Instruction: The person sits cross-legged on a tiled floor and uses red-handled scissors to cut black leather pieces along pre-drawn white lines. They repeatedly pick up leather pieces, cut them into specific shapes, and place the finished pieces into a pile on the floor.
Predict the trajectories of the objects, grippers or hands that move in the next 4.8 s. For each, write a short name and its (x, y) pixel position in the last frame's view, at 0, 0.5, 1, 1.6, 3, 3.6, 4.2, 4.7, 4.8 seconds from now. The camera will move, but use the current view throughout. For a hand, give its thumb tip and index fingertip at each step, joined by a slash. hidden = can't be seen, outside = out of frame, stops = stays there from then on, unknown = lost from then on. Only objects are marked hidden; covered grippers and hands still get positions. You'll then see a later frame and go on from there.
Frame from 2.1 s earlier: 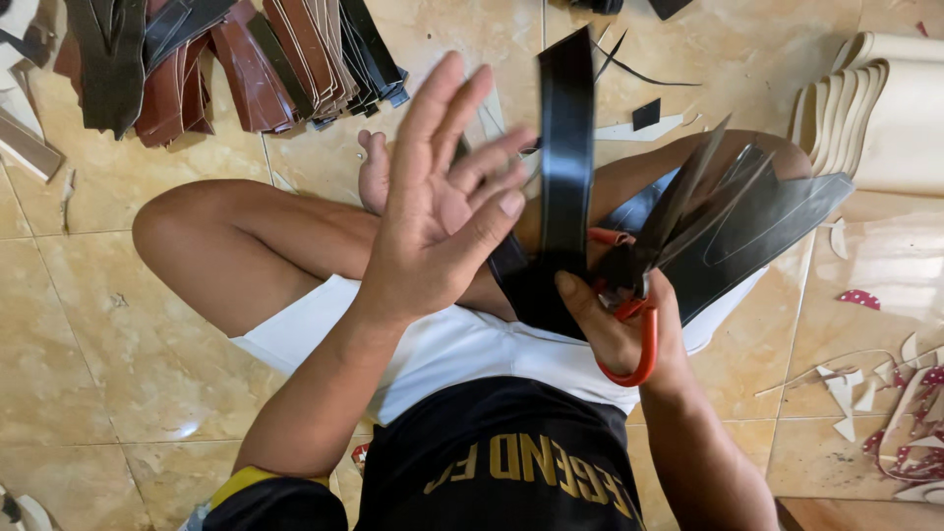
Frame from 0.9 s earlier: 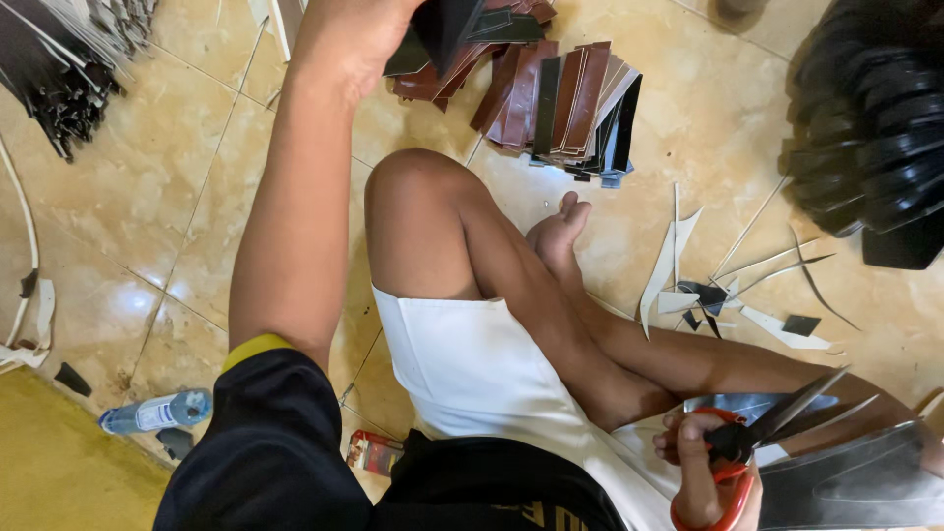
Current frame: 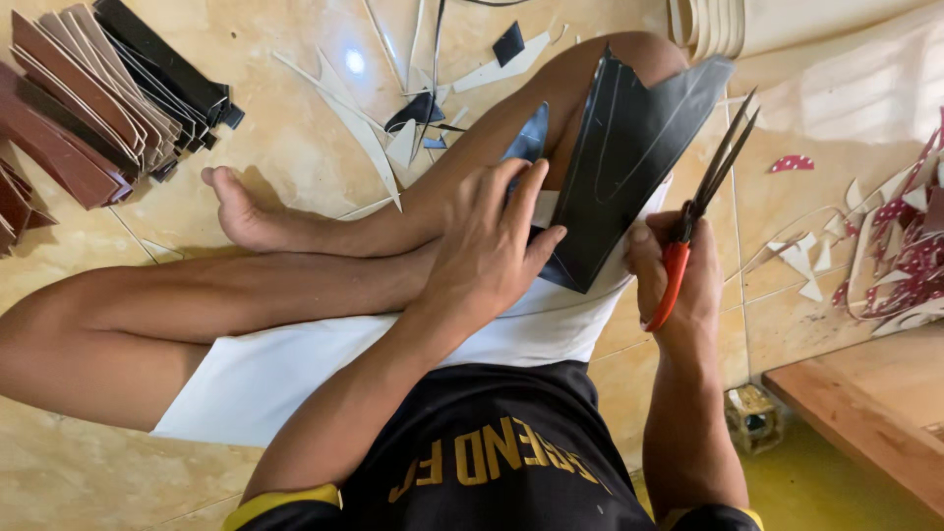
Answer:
red-handled scissors: (686, 229) (683, 230) (615, 237) (533, 296) (563, 319) (547, 273) (557, 254) (561, 287) (563, 263)
black leather piece with forked shape: (622, 162) (558, 176) (440, 138) (385, 134) (450, 170) (449, 183) (477, 228) (489, 237) (485, 239)
left hand: (556, 236)/(533, 163) (561, 245)/(565, 192) (465, 205)/(461, 170) (420, 200)/(420, 183) (463, 252)/(470, 236) (467, 246)/(471, 228) (484, 277)/(496, 250) (493, 282)/(505, 266) (491, 288)/(504, 269)
right hand: (636, 224)/(648, 225) (603, 255)/(623, 235) (570, 254)/(553, 245) (498, 311)/(502, 288) (502, 288)/(518, 284) (489, 291)/(503, 257) (515, 271)/(521, 236) (517, 276)/(525, 279) (530, 270)/(524, 281)

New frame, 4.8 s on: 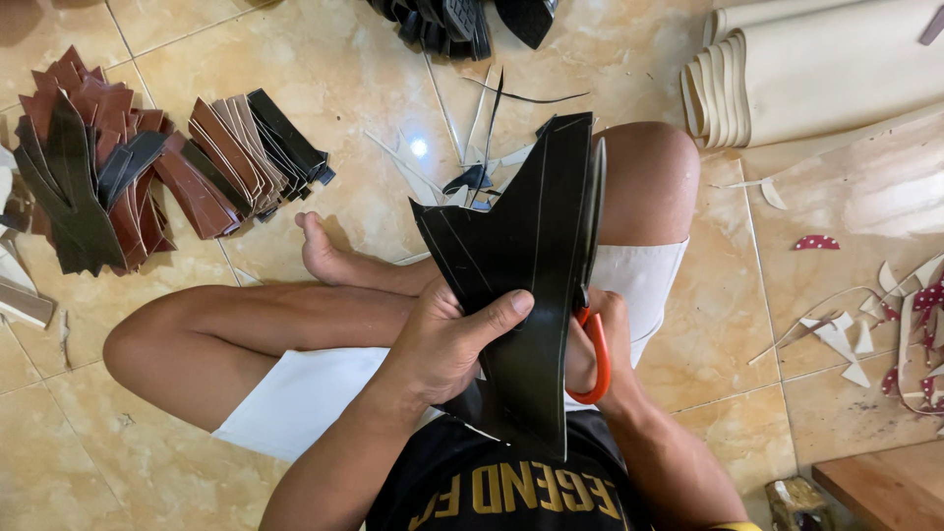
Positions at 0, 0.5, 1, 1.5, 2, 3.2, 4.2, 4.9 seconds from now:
red-handled scissors: (588, 295) (660, 231) (545, 278) (523, 285) (519, 305) (512, 304) (527, 290) (524, 292)
black leather piece with forked shape: (519, 265) (470, 250) (387, 160) (415, 157) (428, 146) (433, 146) (449, 161) (448, 187)
left hand: (521, 301)/(533, 287) (436, 281)/(402, 228) (455, 224)/(433, 173) (463, 224)/(427, 167) (454, 250)/(428, 136) (446, 239)/(412, 132) (475, 256)/(428, 135) (456, 241)/(421, 149)
right hand: (558, 298)/(553, 311) (581, 250)/(565, 247) (512, 291)/(508, 292) (492, 300)/(497, 313) (489, 324)/(497, 309) (485, 324)/(493, 310) (513, 312)/(512, 306) (487, 323)/(491, 291)

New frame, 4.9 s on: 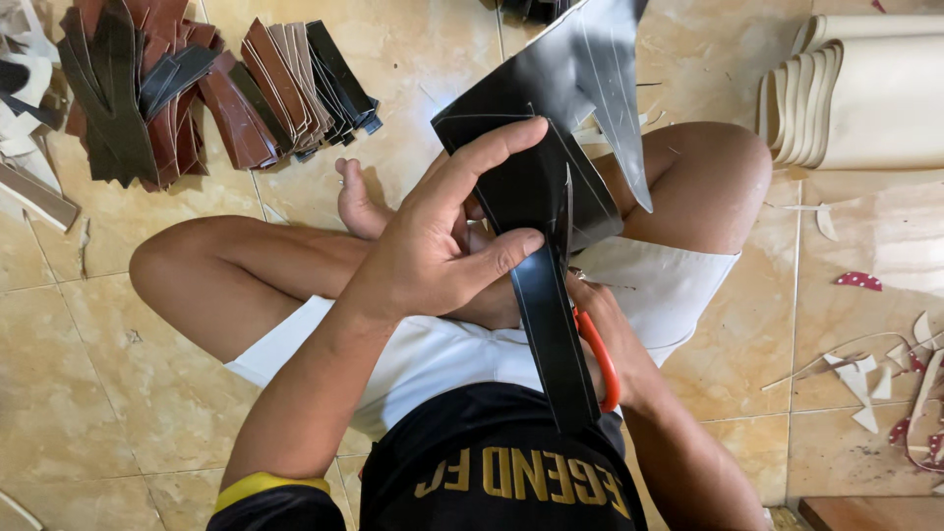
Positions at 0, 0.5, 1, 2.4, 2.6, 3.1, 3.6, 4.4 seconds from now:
red-handled scissors: (578, 302) (574, 336) (591, 352) (628, 378) (626, 385) (614, 291) (589, 276) (615, 329)
black leather piece with forked shape: (538, 184) (511, 250) (566, 285) (582, 261) (578, 267) (592, 291) (577, 333) (518, 356)
left hand: (533, 242)/(520, 140) (460, 271)/(408, 150) (514, 305)/(580, 227) (543, 307)/(546, 203) (541, 308)/(543, 199) (573, 292)/(567, 202) (567, 281)/(564, 199) (492, 334)/(553, 288)
right hand: (537, 328)/(540, 294) (574, 359)/(557, 371) (588, 384)/(584, 391) (576, 392)/(555, 377) (566, 357)/(561, 334) (560, 307)/(561, 279) (559, 312)/(551, 307) (612, 369)/(623, 354)

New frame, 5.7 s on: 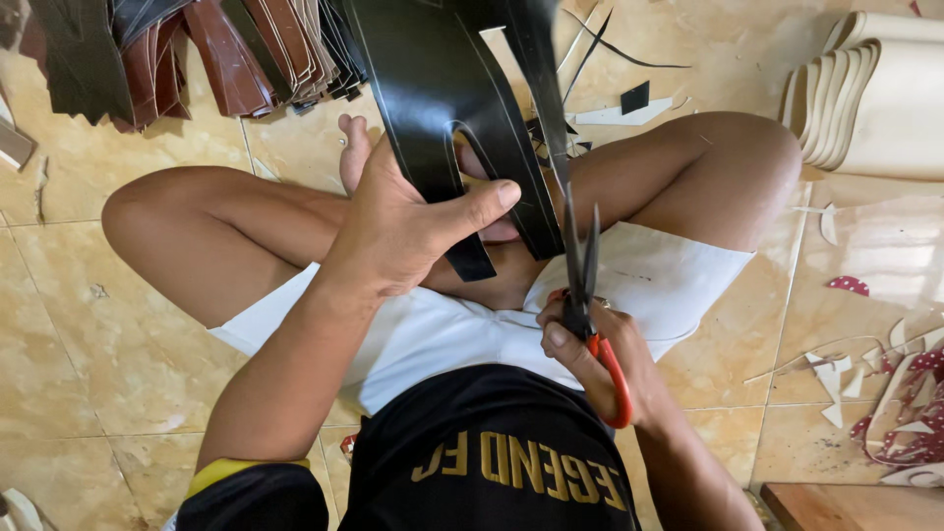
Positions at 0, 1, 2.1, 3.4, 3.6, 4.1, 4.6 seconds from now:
red-handled scissors: (581, 313) (588, 310) (580, 308) (574, 318) (581, 325) (585, 314) (631, 324)
black leather piece with forked shape: (440, 96) (527, 177) (469, 85) (489, 101) (510, 122) (529, 152) (618, 241)
left hand: (509, 200)/(503, 173) (534, 266)/(537, 198) (496, 159)/(483, 90) (542, 196)/(508, 104) (559, 220)/(535, 126) (553, 230)/(546, 141) (633, 278)/(643, 206)
right hand: (552, 327)/(547, 320) (566, 331)/(554, 332) (559, 329)/(562, 324) (549, 319)/(549, 328) (552, 319)/(555, 320) (559, 332)/(565, 335) (594, 340)/(578, 304)

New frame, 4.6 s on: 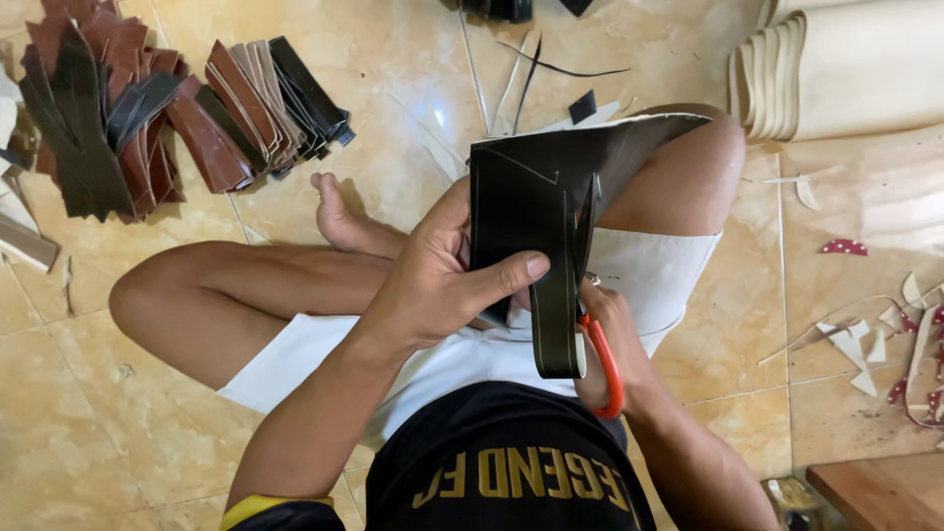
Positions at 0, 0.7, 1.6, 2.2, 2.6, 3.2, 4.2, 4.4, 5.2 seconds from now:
red-handled scissors: (586, 302) (665, 362) (729, 283) (549, 299) (547, 293) (556, 292) (586, 291) (587, 290) (673, 229)
black leather piece with forked shape: (524, 229) (658, 310) (599, 186) (443, 147) (431, 147) (441, 148) (444, 173) (427, 170) (40, 144)
left hand: (543, 259)/(540, 190) (659, 319)/(655, 312) (571, 184)/(583, 164) (438, 172)/(421, 134) (439, 172)/(414, 132) (450, 174)/(428, 139) (457, 185)/(451, 135) (431, 173)/(425, 139) (217, 214)/(214, 194)
right hand: (553, 326)/(532, 296) (642, 382)/(653, 365) (702, 291)/(685, 317) (534, 320)/(545, 322) (524, 309)/(546, 320) (533, 310)/(549, 327) (568, 303)/(595, 323) (566, 298)/(594, 314) (642, 234)/(666, 244)

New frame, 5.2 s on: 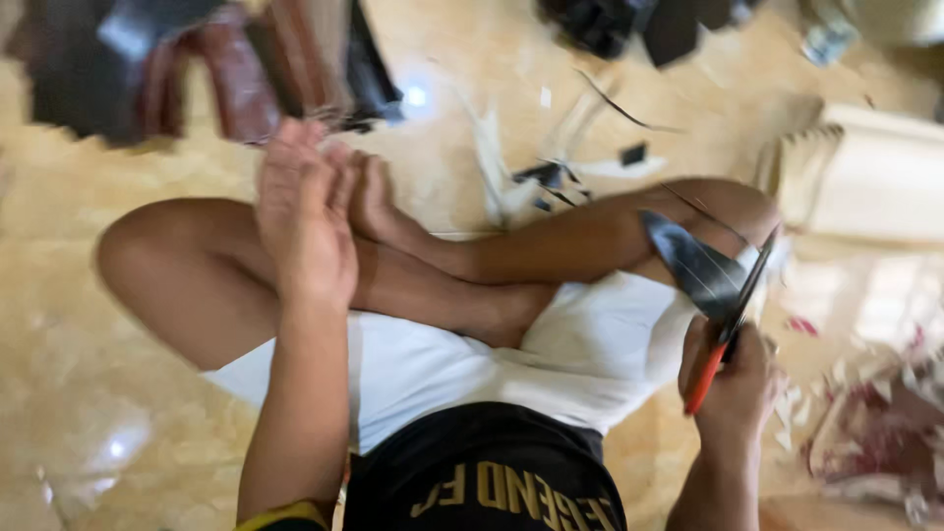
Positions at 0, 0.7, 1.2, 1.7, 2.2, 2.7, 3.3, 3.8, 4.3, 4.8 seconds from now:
red-handled scissors: (727, 332) (873, 416) (751, 334) (620, 347) (624, 347) (624, 350) (648, 327) (639, 335) (726, 296) (621, 354)
triangular black leather piece: (705, 268) (790, 363) (672, 260) (632, 175) (640, 182) (651, 189) (666, 231) (650, 259) (646, 264) (625, 181)
left hand: (325, 178)/(327, 158) (733, 393)/(739, 313) (651, 304)/(664, 244) (641, 255)/(647, 169) (641, 259)/(644, 178) (648, 268)/(651, 188) (669, 297)/(684, 223) (656, 322)/(670, 241) (560, 277)/(559, 205) (593, 237)/(595, 187)
right hand: (697, 328)/(716, 343) (799, 386)/(807, 380) (703, 335)/(677, 328) (591, 360)/(590, 339) (592, 354)/(593, 334) (593, 348)/(604, 374) (613, 333)/(619, 344) (609, 340)/(613, 348) (660, 291)/(651, 278) (591, 348)/(581, 344)

